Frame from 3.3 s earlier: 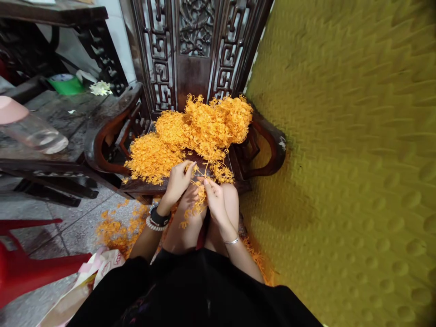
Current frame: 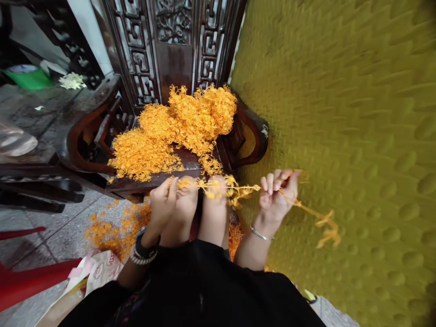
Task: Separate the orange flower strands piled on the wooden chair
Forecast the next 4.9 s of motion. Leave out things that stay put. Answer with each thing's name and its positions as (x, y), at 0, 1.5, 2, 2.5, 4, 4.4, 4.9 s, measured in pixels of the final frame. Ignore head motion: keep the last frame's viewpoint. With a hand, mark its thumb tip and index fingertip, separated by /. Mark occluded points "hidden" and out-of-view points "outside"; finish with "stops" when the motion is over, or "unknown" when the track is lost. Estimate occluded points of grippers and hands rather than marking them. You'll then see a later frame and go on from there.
orange flower strand: (238, 191) (240, 205) (235, 224) (226, 236) (189, 242) (196, 236) (221, 185)
right hand: (291, 166)/(272, 180) (284, 161)/(258, 176) (294, 202)/(268, 225) (265, 214)/(237, 215) (201, 245)/(221, 255) (230, 233)/(243, 243) (228, 179)/(227, 195)

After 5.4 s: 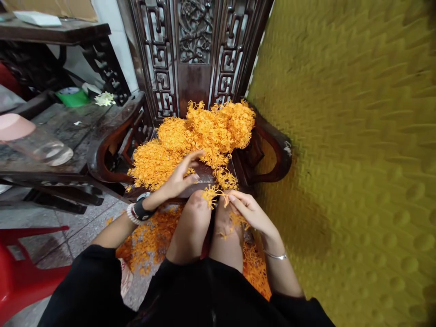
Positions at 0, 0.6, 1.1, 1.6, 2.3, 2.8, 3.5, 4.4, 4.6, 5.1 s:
orange flower strand: (223, 198) (241, 261) (245, 279) (253, 289) (257, 222) (244, 213) (249, 271) (254, 256) (254, 255) (244, 227)
left hand: (205, 175)/(203, 155) (198, 273)/(191, 289) (188, 289)/(174, 305) (177, 299)/(162, 303) (179, 163)/(170, 163) (236, 202)/(234, 213) (200, 265)/(174, 284) (218, 254)/(211, 257) (211, 237)/(222, 238) (219, 228)/(230, 223)
right hand: (228, 195)/(228, 206) (243, 279)/(253, 283) (248, 293)/(255, 293) (263, 308)/(272, 308) (278, 219)/(272, 229) (250, 210)/(248, 220) (263, 277)/(280, 289) (260, 257)/(276, 273) (264, 264)/(281, 280) (244, 230)/(250, 247)

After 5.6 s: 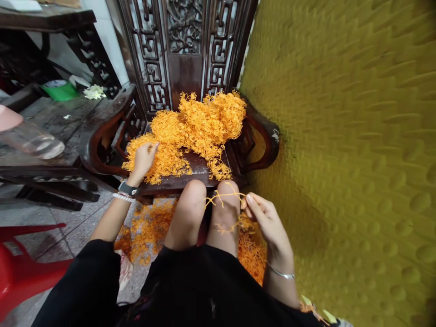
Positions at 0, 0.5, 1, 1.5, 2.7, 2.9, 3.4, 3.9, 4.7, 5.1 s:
orange flower strand: (230, 207) (227, 186) (216, 189) (213, 199) (214, 176) (206, 177) (192, 186) (201, 178) (211, 182) (216, 186)
left hand: (157, 144)/(153, 153) (184, 159)/(184, 155) (209, 181)/(208, 182) (197, 169)/(195, 170) (204, 196)/(195, 170) (221, 192)/(198, 156) (184, 136)/(187, 152) (195, 125)/(192, 142) (178, 148)/(164, 149) (179, 139)/(177, 132)
right hand: (248, 197)/(244, 211) (241, 170)/(235, 173) (228, 166)/(223, 171) (213, 192)/(217, 204) (220, 176)/(220, 193) (202, 185)/(209, 196) (191, 189)/(192, 199) (201, 180)/(202, 195) (220, 183)/(216, 197) (220, 180)/(220, 195)

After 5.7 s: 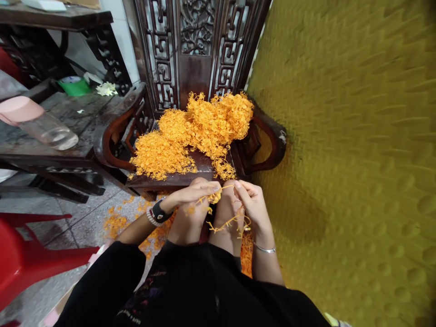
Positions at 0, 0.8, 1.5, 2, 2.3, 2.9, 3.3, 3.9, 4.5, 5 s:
orange flower strand: (223, 200) (234, 214) (289, 200) (241, 196) (244, 189) (243, 199) (233, 199) (262, 189) (228, 182) (220, 186)
left hand: (219, 187)/(217, 198) (213, 205)/(219, 198) (117, 173)/(119, 195) (177, 155)/(176, 147) (188, 152)/(188, 145) (208, 170)/(207, 181) (207, 155)/(205, 172) (191, 144)/(186, 150) (207, 148)/(216, 148) (204, 144)/(208, 158)
right hand: (235, 182)/(243, 199) (237, 175)/(252, 197) (289, 179)/(302, 201) (251, 175)/(265, 198) (252, 175)/(263, 197) (247, 180)/(258, 200) (236, 201)/(253, 221) (279, 195)/(281, 221) (237, 181)/(241, 200) (225, 191)/(231, 208)

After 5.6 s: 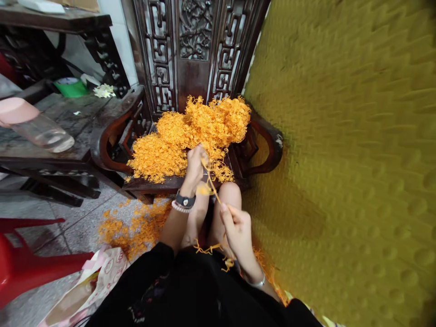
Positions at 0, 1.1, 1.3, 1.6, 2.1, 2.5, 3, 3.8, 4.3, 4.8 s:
orange flower strand: (215, 195) (220, 186) (216, 184) (212, 187) (208, 213) (222, 222) (294, 196) hidden hidden hidden
orange flower strand: (222, 173) (222, 173) (222, 173) (222, 173) (222, 173) (222, 173) (227, 173) (253, 156) (232, 176) (242, 181)
left hand: (198, 137)/(193, 150) (195, 164)/(204, 157) (196, 169)/(199, 164) (200, 163)/(201, 177) (176, 150)/(177, 160) (176, 151)/(172, 154) (219, 175)/(221, 166) (225, 153)/(227, 154) (213, 177)/(210, 177) (195, 173)/(195, 184)
right hand: (221, 208)/(229, 230) (228, 192)/(228, 209) (220, 195)/(222, 210) (212, 199)/(217, 214) (213, 208)/(219, 226) (232, 194)/(227, 208) (282, 218)/(271, 227) (244, 197)/(256, 180) (252, 181)/(249, 188) (284, 189)/(278, 205)

